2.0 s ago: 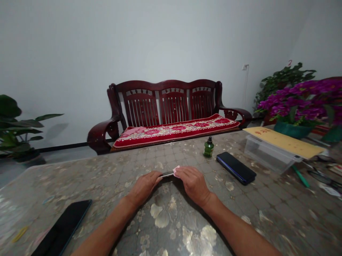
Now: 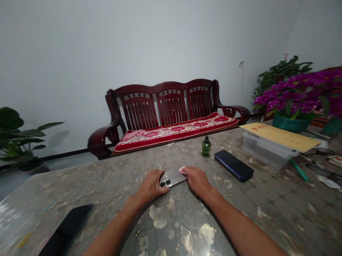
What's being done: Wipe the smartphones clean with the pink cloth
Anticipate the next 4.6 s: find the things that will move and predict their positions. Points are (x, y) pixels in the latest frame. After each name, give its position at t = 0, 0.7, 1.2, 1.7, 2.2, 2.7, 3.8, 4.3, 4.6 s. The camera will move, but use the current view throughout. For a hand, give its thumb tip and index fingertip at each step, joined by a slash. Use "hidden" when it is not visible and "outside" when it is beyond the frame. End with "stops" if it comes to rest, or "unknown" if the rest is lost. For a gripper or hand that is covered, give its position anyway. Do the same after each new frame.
silver smartphone: (174, 178) (175, 186) stops
pink cloth: (183, 170) (182, 179) (183, 175) (180, 177) (174, 185) (175, 191) (168, 193) (164, 189) (163, 187)
left hand: (167, 188)/(167, 174) (169, 198)/(168, 183) (170, 198)/(168, 179) (171, 198)/(167, 175) (172, 199)/(167, 175) (171, 198)/(167, 176) (169, 199)/(166, 175) (169, 200)/(164, 173) (169, 200)/(164, 172)
right hand: (188, 173)/(180, 172) (185, 180)/(180, 182) (186, 176)/(181, 177) (184, 178)/(177, 178) (177, 187)/(172, 189) (181, 192)/(174, 197) (172, 192)/(168, 199) (169, 188)/(164, 193) (167, 188)/(163, 189)

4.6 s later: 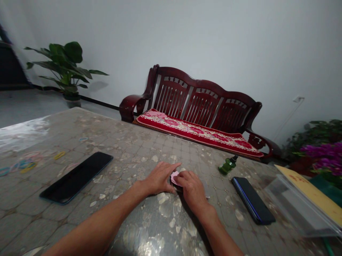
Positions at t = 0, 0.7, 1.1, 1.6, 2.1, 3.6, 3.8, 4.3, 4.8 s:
silver smartphone: (185, 183) (186, 183) (186, 183) (187, 184) (187, 184) (186, 184) (187, 183) (191, 178) (192, 179)
pink cloth: (175, 178) (193, 178) (194, 178) (202, 180) (204, 185) (185, 189) (198, 187) (195, 181) (209, 182)
left hand: (176, 193)/(181, 165) (175, 193)/(181, 167) (174, 192)/(180, 168) (174, 190)/(179, 169) (174, 188)/(178, 170) (176, 193)/(179, 176) (177, 192)/(181, 179) (183, 181)/(183, 177) (180, 185)/(182, 180)
right hand: (178, 181)/(174, 181) (194, 181)/(189, 178) (198, 183)/(191, 180) (207, 186)/(199, 183) (209, 190)/(202, 188) (188, 195)/(185, 195) (201, 192)/(196, 190) (198, 187)/(192, 181) (212, 190)/(206, 183)

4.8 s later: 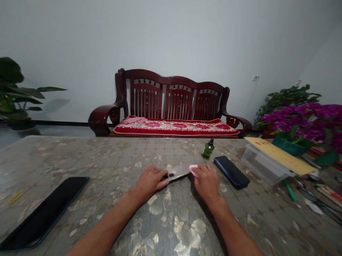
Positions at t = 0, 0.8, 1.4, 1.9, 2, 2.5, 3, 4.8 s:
silver smartphone: (177, 172) (176, 176) (176, 175) (176, 176) (172, 178) (167, 176) stops
pink cloth: (193, 170) (189, 170) (182, 182) (187, 176) (184, 183) (172, 186) (173, 183) (164, 164)
left hand: (167, 182)/(169, 177) (165, 186)/(168, 175) (158, 175)/(169, 166) (161, 170)/(171, 166) (161, 170)/(172, 166) (158, 180)/(165, 176) (159, 192)/(170, 184) (159, 194)/(169, 186)
right hand: (197, 175)/(191, 171) (194, 175)/(185, 170) (189, 186)/(181, 186) (191, 180)/(183, 180) (190, 187)/(180, 186) (179, 189)/(172, 190) (177, 186)/(172, 187) (167, 164)/(164, 166)

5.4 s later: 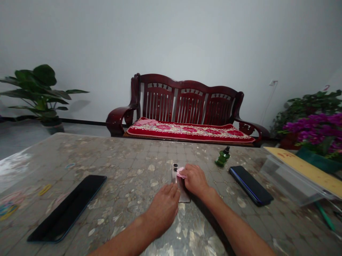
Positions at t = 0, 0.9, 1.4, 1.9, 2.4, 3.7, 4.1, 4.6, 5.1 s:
silver smartphone: (180, 182) (180, 180) (179, 178) (176, 178) (175, 181) (179, 180) (169, 188) (168, 188) (167, 192)
pink cloth: (181, 172) (191, 172) (186, 173) (184, 169) (189, 165) (194, 163) (189, 172) (195, 166) (185, 176)
left hand: (175, 203)/(180, 193) (184, 199)/(183, 183) (169, 194)/(175, 181) (165, 192)/(171, 183) (163, 191)/(170, 184) (167, 191)/(175, 181) (172, 199)/(173, 179) (174, 200)/(174, 182) (173, 200)/(173, 184)
right hand: (183, 174)/(181, 177) (190, 173)/(188, 175) (191, 178)/(183, 171) (188, 175)/(181, 171) (189, 168)/(186, 168) (195, 166)/(190, 160) (194, 179)/(186, 168) (199, 172)/(191, 161) (191, 181)/(181, 170)

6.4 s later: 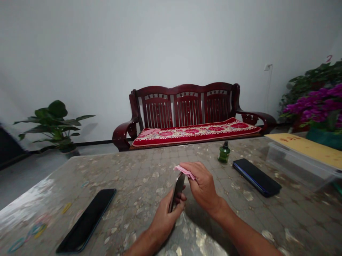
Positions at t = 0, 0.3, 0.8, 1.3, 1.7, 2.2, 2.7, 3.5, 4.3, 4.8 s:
silver smartphone: (177, 193) (180, 192) (177, 201) (179, 208) (177, 203) (168, 201) (166, 204) (168, 187) (167, 175) (168, 176)
pink cloth: (184, 171) (183, 172) (182, 172) (182, 173) (186, 168) (186, 169) (183, 175) (185, 171) (173, 185) (174, 185)
left hand: (186, 201)/(186, 192) (191, 202)/(187, 204) (190, 201)/(187, 195) (177, 187)/(192, 212) (173, 184)/(192, 195) (169, 189)/(183, 188) (168, 190)/(179, 190) (161, 175)/(177, 175) (160, 169)/(173, 164) (160, 172)/(173, 165)
right hand: (189, 174)/(178, 166) (189, 174)/(178, 167) (189, 174)/(177, 168) (188, 175)/(175, 169) (190, 170)/(180, 165) (191, 172)/(179, 166) (188, 177)/(176, 173) (191, 173)/(179, 169) (182, 190)/(166, 182) (182, 191)/(168, 181)

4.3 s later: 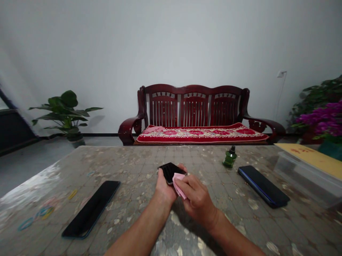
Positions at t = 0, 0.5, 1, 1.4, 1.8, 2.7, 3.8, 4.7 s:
silver smartphone: (172, 173) (173, 174) (173, 174) (180, 179) (190, 198) (194, 194) (188, 195) (186, 196)
pink cloth: (179, 183) (180, 184) (183, 184) (203, 165) (200, 166) (202, 169) (200, 173) (197, 185)
left hand: (165, 167)/(179, 163) (165, 169)/(179, 164) (165, 168)/(179, 165) (178, 167)/(189, 177) (193, 184)/(193, 192) (188, 208)/(188, 181) (175, 214)/(179, 189) (174, 211)/(176, 187)
right hand: (187, 190)/(173, 180) (187, 190)/(174, 179) (188, 190)/(176, 182) (200, 168)/(198, 165) (200, 168)/(196, 165) (203, 170)/(201, 169) (199, 173)/(198, 173) (198, 189)/(192, 188)

